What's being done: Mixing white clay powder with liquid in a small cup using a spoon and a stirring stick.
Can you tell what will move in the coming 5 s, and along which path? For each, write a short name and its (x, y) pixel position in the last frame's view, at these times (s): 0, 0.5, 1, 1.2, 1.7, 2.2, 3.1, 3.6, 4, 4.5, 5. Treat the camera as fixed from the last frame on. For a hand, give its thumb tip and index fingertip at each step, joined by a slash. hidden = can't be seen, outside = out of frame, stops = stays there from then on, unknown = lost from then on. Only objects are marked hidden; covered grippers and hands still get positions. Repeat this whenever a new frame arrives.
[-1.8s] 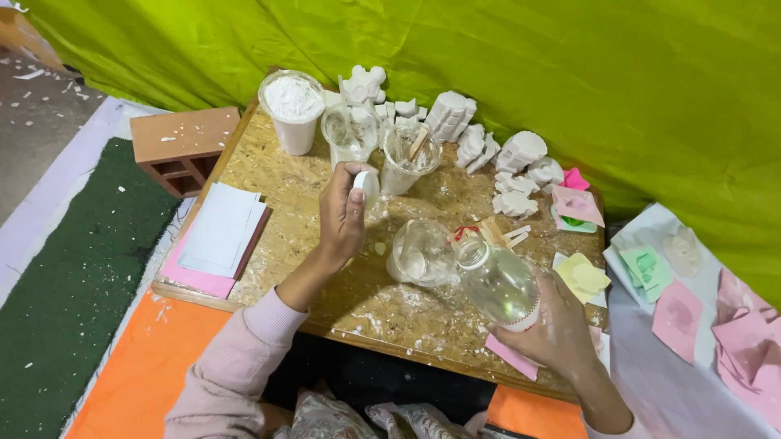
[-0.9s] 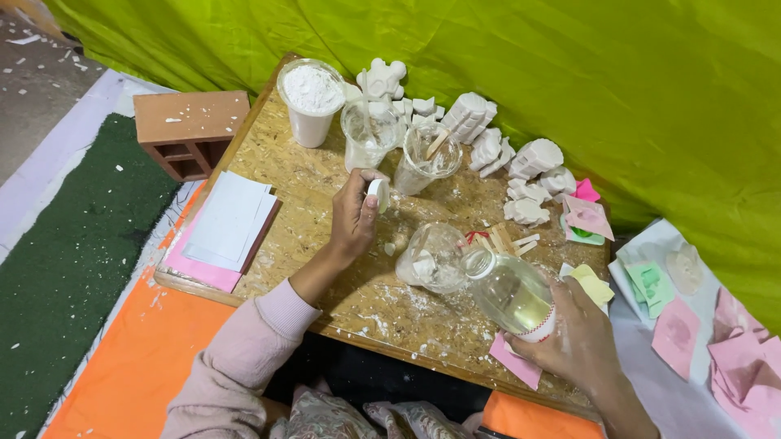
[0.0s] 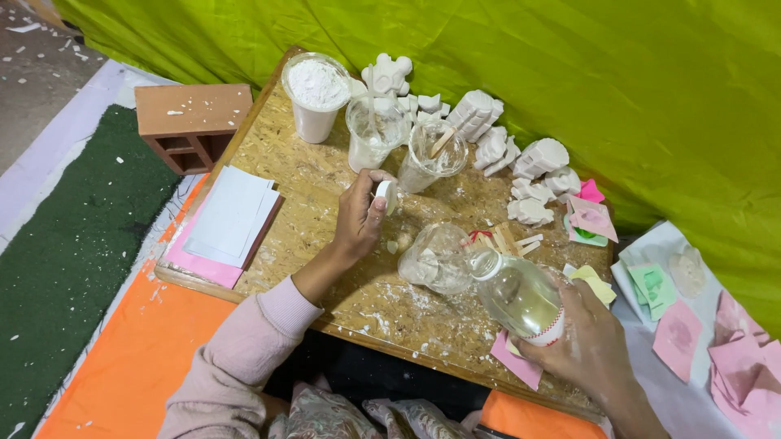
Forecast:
clear plastic bottle: (521, 298) (521, 297) (520, 295) (529, 293) (539, 248) (513, 195) (489, 186) stops
white bottle cap: (386, 196) (389, 199) (401, 206) (446, 215) (557, 208) (548, 187) (535, 155) stops
clear mixing cup with white paste: (437, 259) (437, 259) (437, 259) (437, 259) (437, 259) (437, 259) (437, 259) (441, 262) (436, 272) stops
left hand: (383, 197)/(395, 185) (386, 199)/(396, 188) (400, 212)/(408, 190) (452, 231)/(452, 194) (549, 226)/(548, 198) (560, 172)/(569, 159) (513, 167)/(528, 139) (435, 304)/(444, 237) (426, 298)/(439, 249) (427, 296)/(439, 248) (420, 296)/(438, 249)
right hand: (517, 348)/(548, 280) (517, 350)/(542, 274) (517, 345)/(544, 273) (512, 338)/(552, 268) (492, 276)/(557, 221) (460, 210)/(510, 163) (481, 249)/(477, 236) (455, 290)/(460, 279) (473, 282)/(465, 284) stops

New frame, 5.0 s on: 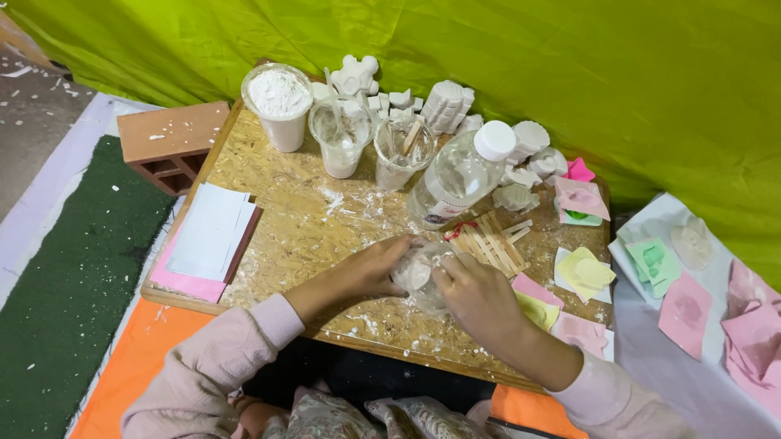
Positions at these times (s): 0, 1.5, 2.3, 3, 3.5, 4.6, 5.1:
wooden stirring stick: (431, 265) (435, 257) (427, 256) (418, 257) (419, 250) (399, 247) (399, 249)
left hand: (405, 296)/(418, 247) (411, 290)/(409, 245) (412, 290)/(419, 247) (402, 294)/(413, 240) (401, 292)/(410, 240) (400, 286)/(400, 241) (396, 286)/(400, 241)
right hand: (451, 276)/(448, 281) (451, 279)/(444, 284) (441, 260)/(449, 275) (440, 266)/(439, 272) (449, 265)/(450, 271) (441, 252)/(445, 263) (442, 256)/(442, 262)

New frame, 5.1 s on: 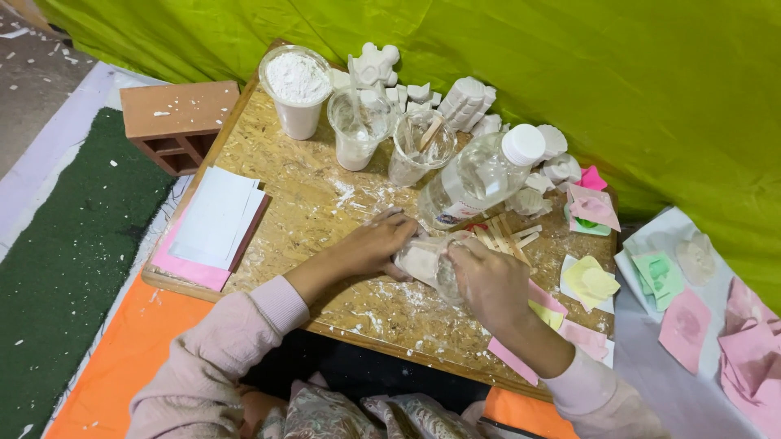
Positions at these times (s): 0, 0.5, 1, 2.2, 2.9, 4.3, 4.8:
wooden stirring stick: (433, 248) (442, 262) (441, 268) (439, 245) (443, 250) (434, 256) (433, 258)
right hand: (456, 254)/(455, 260) (455, 266)/(460, 272) (462, 271)/(457, 278) (466, 253)/(467, 266) (464, 261)/(463, 270) (450, 261)/(446, 268) (450, 269)/(438, 271)

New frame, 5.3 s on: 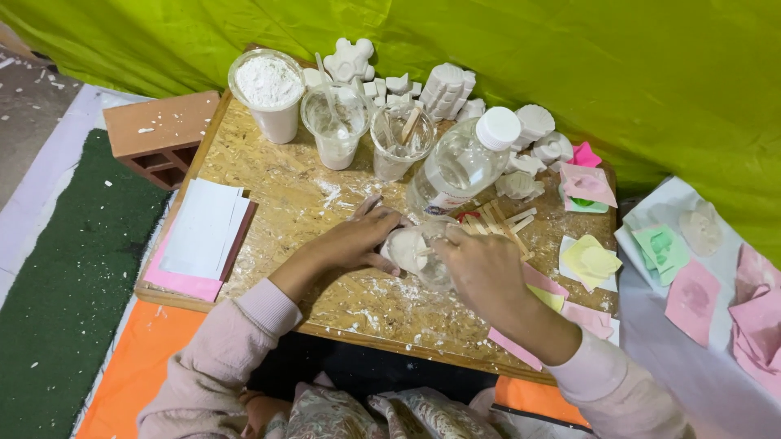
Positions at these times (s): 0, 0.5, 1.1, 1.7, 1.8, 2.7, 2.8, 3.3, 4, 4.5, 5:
wooden stirring stick: (427, 250) (431, 255) (422, 250) (419, 258) (418, 262) (422, 251) (420, 254) (420, 250) (416, 252) (406, 257) (401, 262)
left hand: (396, 280)/(403, 234) (392, 275)/(399, 227) (397, 282)/(413, 230) (393, 276)/(408, 226) (395, 278)/(409, 229) (396, 283)/(409, 234) (395, 283)/(410, 232) (392, 280)/(408, 236) (391, 280)/(406, 231) (384, 276)/(410, 230) (380, 273)/(408, 223)
right hand: (458, 245)/(442, 247) (462, 258)/(449, 257) (442, 246)/(448, 260) (433, 259)/(430, 261) (443, 262)/(431, 266) (439, 253)/(438, 266) (435, 261)/(432, 268) (435, 258)/(438, 276) (431, 268)/(423, 270) (430, 268)/(417, 267) (416, 267)/(414, 273)

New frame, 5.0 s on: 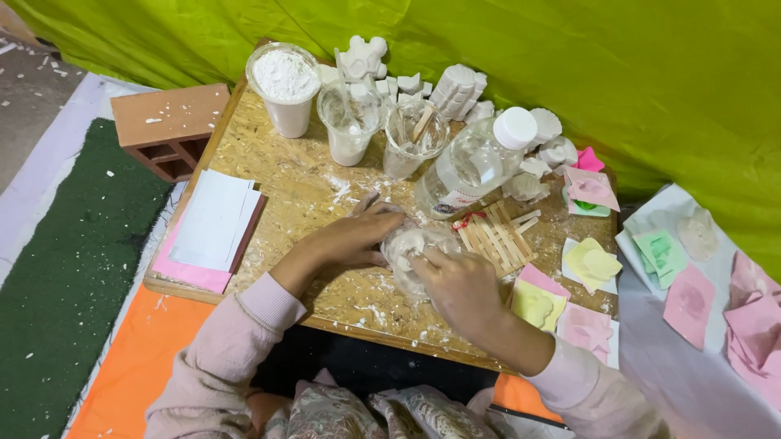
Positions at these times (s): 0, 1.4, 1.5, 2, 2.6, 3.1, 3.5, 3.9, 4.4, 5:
clear mixing cup with white paste: (416, 254) (383, 226) (377, 221) stops
clear cup with a little white powder: (350, 122) (350, 122) (350, 122) (338, 103) (357, 138) (368, 142) (360, 134) (356, 130) (347, 117) (352, 115)
clear plastic spoon: (345, 90) (345, 90) (344, 90) (339, 88) (369, 145) (378, 153) (380, 149) (389, 149) (419, 176) (405, 245)
wooden stirring stick: (414, 256) (354, 209) stops
left hand: (387, 267)/(417, 218) (346, 263)/(368, 212) (332, 257)/(357, 211) (364, 148)/(327, 106) (361, 152)/(345, 114) (356, 168)/(346, 120) (355, 158)/(338, 112) (359, 160)/(339, 109) (370, 152)/(329, 100) (368, 163)/(334, 110)
right hand: (426, 261)/(424, 268) (359, 72)/(371, 50) (339, 54)/(358, 42) (337, 85)/(344, 84) (367, 143)/(373, 146) (387, 143)/(379, 140) (407, 145)/(400, 140) (430, 156)/(423, 152) (472, 190)/(460, 182) (432, 266)/(426, 255)

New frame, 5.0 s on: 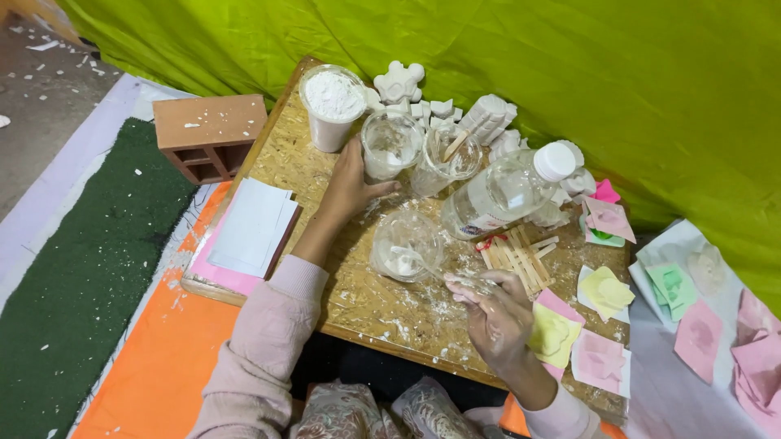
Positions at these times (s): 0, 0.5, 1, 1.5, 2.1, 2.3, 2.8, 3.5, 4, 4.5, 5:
clear mixing cup with white paste: (406, 246) (406, 246) (406, 249) (405, 249) (407, 256) (407, 268) (424, 273) (423, 275) stops
clear plastic spoon: (432, 271) (434, 259) (435, 267) (438, 270) (402, 161) stops
wooden stirring stick: (397, 237) (397, 237) (399, 239) (399, 240) (421, 245) (413, 264) (448, 280) (451, 266) stops
left hand: (398, 189)/(370, 139) (358, 284)/(374, 207) (410, 287)/(403, 213) (408, 289)/(404, 213) (402, 285)/(407, 227) (400, 288)/(410, 241) (416, 291)/(425, 249) stops
right hand: (461, 294)/(456, 284) (474, 290)/(472, 286) (463, 279)/(459, 268) (464, 282)/(458, 270) (419, 246)/(423, 248) (422, 253)/(425, 256) (450, 287)/(449, 295) (453, 274)/(451, 285) (449, 271)/(450, 285) stops

